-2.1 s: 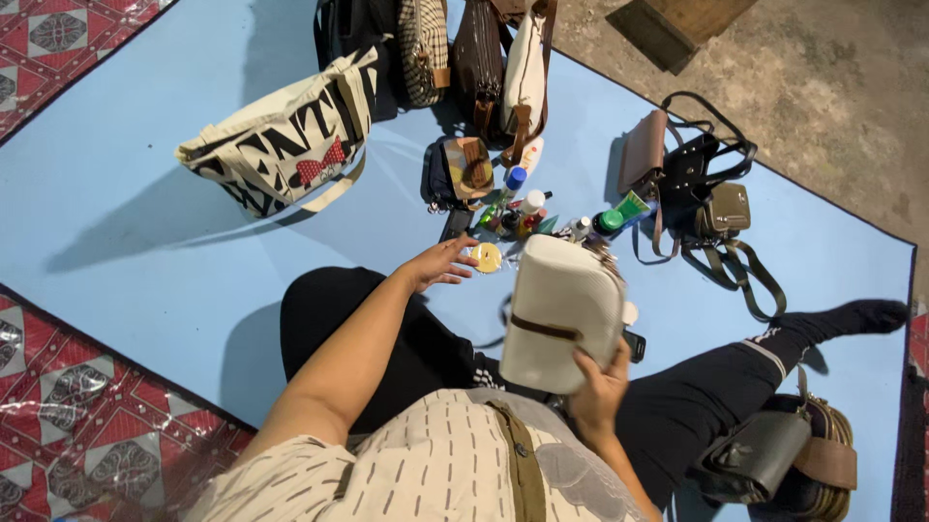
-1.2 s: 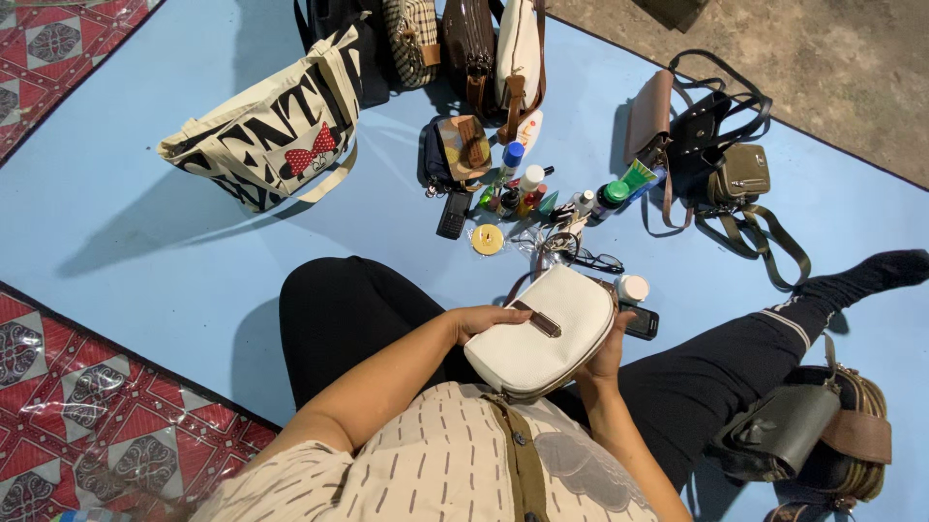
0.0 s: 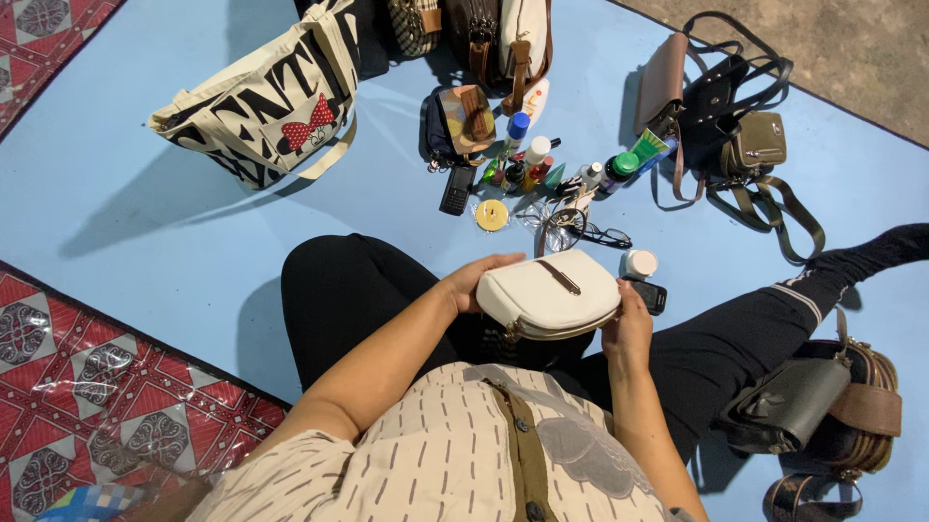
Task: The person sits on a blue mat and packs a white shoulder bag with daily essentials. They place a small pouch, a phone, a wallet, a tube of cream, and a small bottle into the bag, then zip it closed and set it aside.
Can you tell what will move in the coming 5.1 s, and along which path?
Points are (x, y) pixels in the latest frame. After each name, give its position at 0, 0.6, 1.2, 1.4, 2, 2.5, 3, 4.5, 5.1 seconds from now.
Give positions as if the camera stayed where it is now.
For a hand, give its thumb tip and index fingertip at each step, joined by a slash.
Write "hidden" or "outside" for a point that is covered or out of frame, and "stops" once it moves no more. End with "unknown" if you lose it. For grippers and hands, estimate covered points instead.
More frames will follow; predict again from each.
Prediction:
white shoulder bag with brown strap: (549, 294) (532, 271) (535, 281) (535, 280) (534, 273) (529, 273) (537, 281) (547, 285) (545, 288)
left hand: (514, 256)/(532, 269) (508, 261)/(472, 230) (507, 270)/(493, 250) (504, 261)/(494, 249) (493, 255)/(489, 246) (490, 256)/(485, 247) (505, 267)/(491, 255) (513, 276)/(520, 272) (516, 289)/(519, 279)
right hand: (630, 286)/(615, 280) (594, 286)/(591, 276) (597, 285)/(588, 272) (596, 284)/(592, 276) (592, 281)/(595, 271) (594, 280)/(593, 274) (599, 299)/(601, 279) (507, 289)/(511, 278) (469, 313)/(459, 291)

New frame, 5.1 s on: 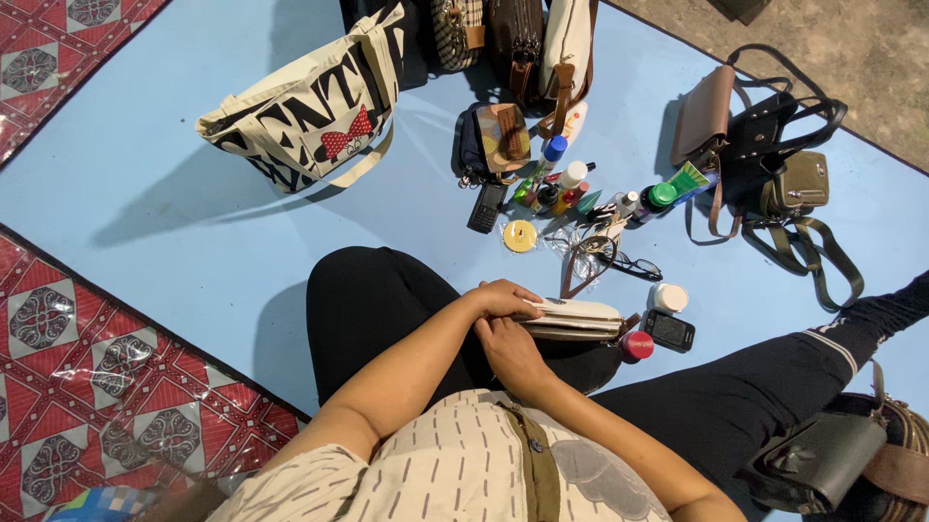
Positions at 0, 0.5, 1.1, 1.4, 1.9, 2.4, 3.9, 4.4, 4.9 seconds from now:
white shoulder bag with brown strap: (569, 319) (563, 315) (551, 308) (553, 297) (545, 292) (540, 281) (533, 275) (527, 280) (540, 269)
navy blue zip pouch: (469, 144) (469, 144) (469, 144) (469, 144) (469, 144) hidden hidden hidden (548, 179)
left hand: (537, 316)/(540, 305) (538, 306)/(540, 295) (546, 302)/(547, 293) (540, 272)/(535, 272) (535, 277)/(536, 259) (533, 250)/(534, 242) (531, 261)/(538, 253) (526, 270)/(538, 256) (523, 256)/(542, 244)
right hand: (491, 340)/(483, 317) (488, 340)/(474, 316) (569, 323)/(569, 309) (558, 331)/(553, 321) (547, 325)/(534, 312) (549, 329)/(544, 324) unknown

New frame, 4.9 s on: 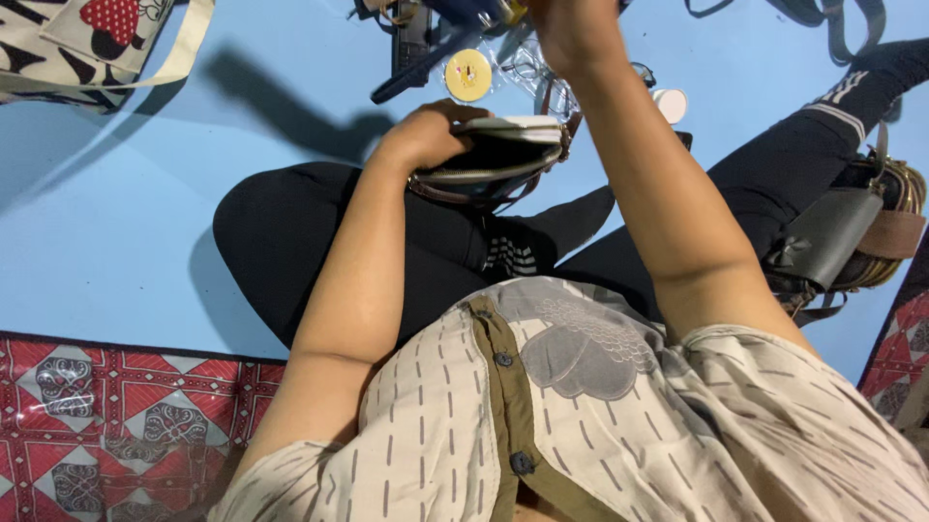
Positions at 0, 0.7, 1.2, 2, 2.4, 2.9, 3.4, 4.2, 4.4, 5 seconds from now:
white shoulder bag with brown strap: (491, 155) (482, 173) (479, 179) (486, 196) (482, 190) (496, 188) (499, 191) (501, 169) (499, 166) (492, 170)
navy blue zip pouch: (472, 12) (504, 90) (500, 93) (484, 153) (466, 146) (485, 148) (506, 155) (459, 179) (449, 171) (459, 172)
left hand: (466, 145)/(486, 118) (470, 150)/(468, 139) (467, 161)/(458, 146) (446, 165)/(466, 155) (444, 170)/(458, 153) (430, 171)/(457, 149) (445, 185)/(474, 169) (430, 180)/(476, 157) (433, 176)/(470, 153) (455, 161)/(468, 126)
right hand: outside (570, 125)/(590, 104) (571, 135)/(591, 109) (569, 139)/(569, 133) (603, 138)/(618, 122) (543, 203)/(551, 184) (522, 197)/(522, 190) (502, 183)/(497, 175) (492, 179)/(484, 165) (503, 195)/(485, 185)

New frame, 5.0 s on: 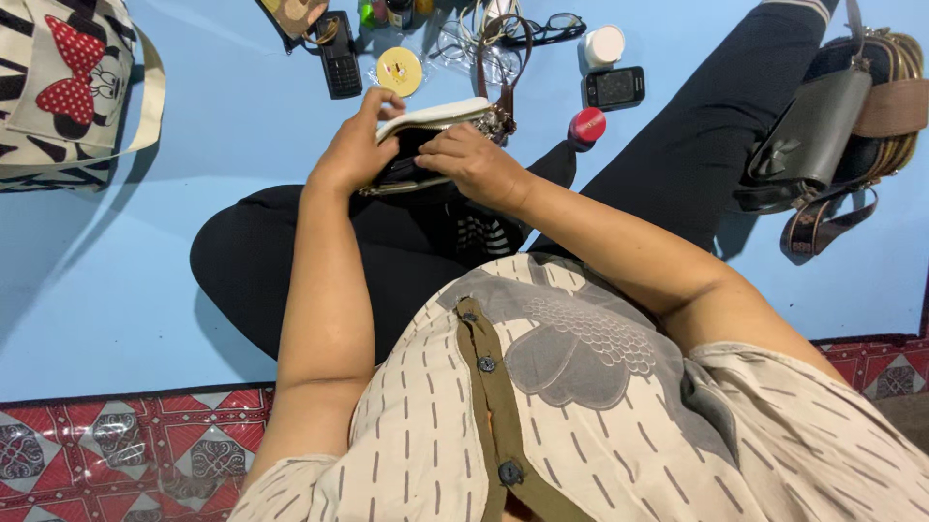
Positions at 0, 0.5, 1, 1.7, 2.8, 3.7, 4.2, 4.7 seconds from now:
white shoulder bag with brown strap: (431, 145) (451, 142) (454, 147) (500, 168) (512, 151) (517, 156) (515, 148) (515, 146)
navy blue zip pouch: (412, 157) (450, 151) (459, 157) (509, 179) (504, 176) (513, 174) (514, 170) (516, 167)
black phone with screen: (614, 88) (614, 88) (614, 88) (614, 88) (514, 153) hidden hidden hidden
white charger with coiled cable: (493, 17) (493, 17) (493, 17) (493, 17) (493, 17) (493, 17) (493, 17) (508, 3)
left hand: (396, 146)/(399, 108) (427, 136)/(430, 108) (460, 121)/(447, 114) (497, 175)/(494, 139) (487, 140)/(488, 106) (495, 160)/(503, 127) (501, 159)/(502, 129) (495, 156)/(501, 131)
right hand: (447, 166)/(424, 161) (475, 178)/(475, 148) (484, 192)/(466, 169) (556, 165)/(538, 145) (549, 151)/(536, 132) (564, 15)/outside (561, 25)/outside (556, 12)/outside

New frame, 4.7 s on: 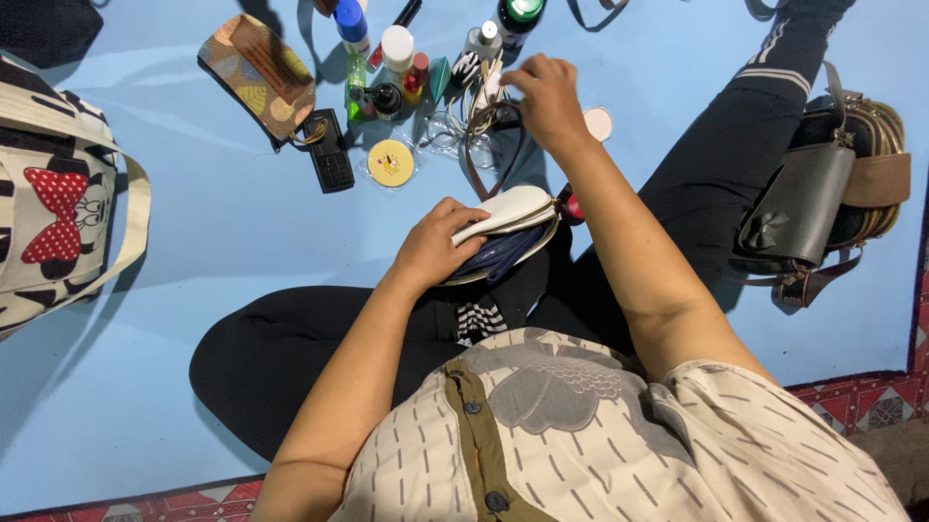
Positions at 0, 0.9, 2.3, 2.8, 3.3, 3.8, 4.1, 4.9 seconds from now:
white shoulder bag with brown strap: (501, 232) (505, 224) (486, 223) (488, 218) (486, 214) (486, 220) stops
navy blue zip pouch: (502, 251) (503, 234) (475, 244) (473, 241) (471, 228) (460, 238) stops
white charger with coiled cable: (486, 90) (561, 98) (479, 231) hidden hidden hidden hidden hidden
left hand: (482, 242)/(486, 218) (471, 224)/(470, 220) (456, 231)/(469, 212) (464, 237)/(460, 209) (460, 226)/(460, 207) (453, 225)/(445, 196) (458, 225)/(445, 210) (458, 227)/(450, 222)
right hand: (531, 98)/(502, 84) (560, 118)/(572, 89) (513, 245)/(491, 240) (496, 249)/(486, 241) (483, 260)/(478, 239) (484, 258)/(473, 231) (480, 256)/(474, 226) (481, 250)/(477, 224)

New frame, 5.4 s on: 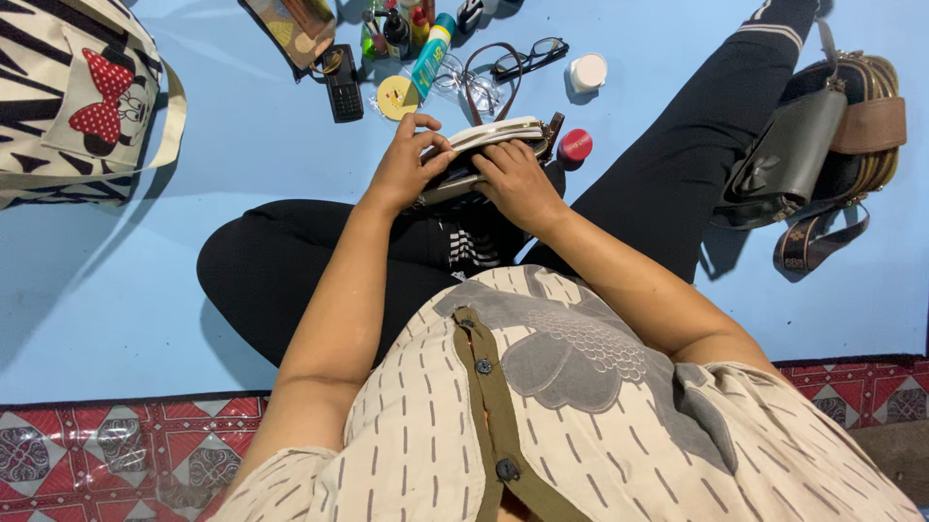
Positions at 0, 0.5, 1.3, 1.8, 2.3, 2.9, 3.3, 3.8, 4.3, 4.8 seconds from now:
navy blue zip pouch: (460, 168) (500, 156) (484, 167) (481, 173) (480, 168) (455, 183) (459, 181) (466, 176) (468, 172) (473, 169)
teal tube of cream: (431, 57) (431, 57) (431, 57) (429, 58) (555, 83) (463, 164) (472, 155) (474, 150) stops
left hand: (452, 157)/(446, 152) (447, 151)/(442, 149) (456, 175)/(455, 136) (457, 177)/(459, 140) (453, 154)/(459, 132) (452, 152)/(459, 133) (450, 152)/(458, 131) (459, 172)/(463, 135) (460, 163)/(460, 132) (471, 176)/(461, 131)
right hand: (479, 187)/(474, 158) (449, 198)/(436, 181) (467, 75)/(457, 60) (443, 50)/(435, 43) (561, 68)/(570, 44) (486, 166)/(474, 159) (485, 161)/(476, 154) (489, 150)/(489, 142) (493, 152)/(494, 136) (488, 166)/(499, 146)

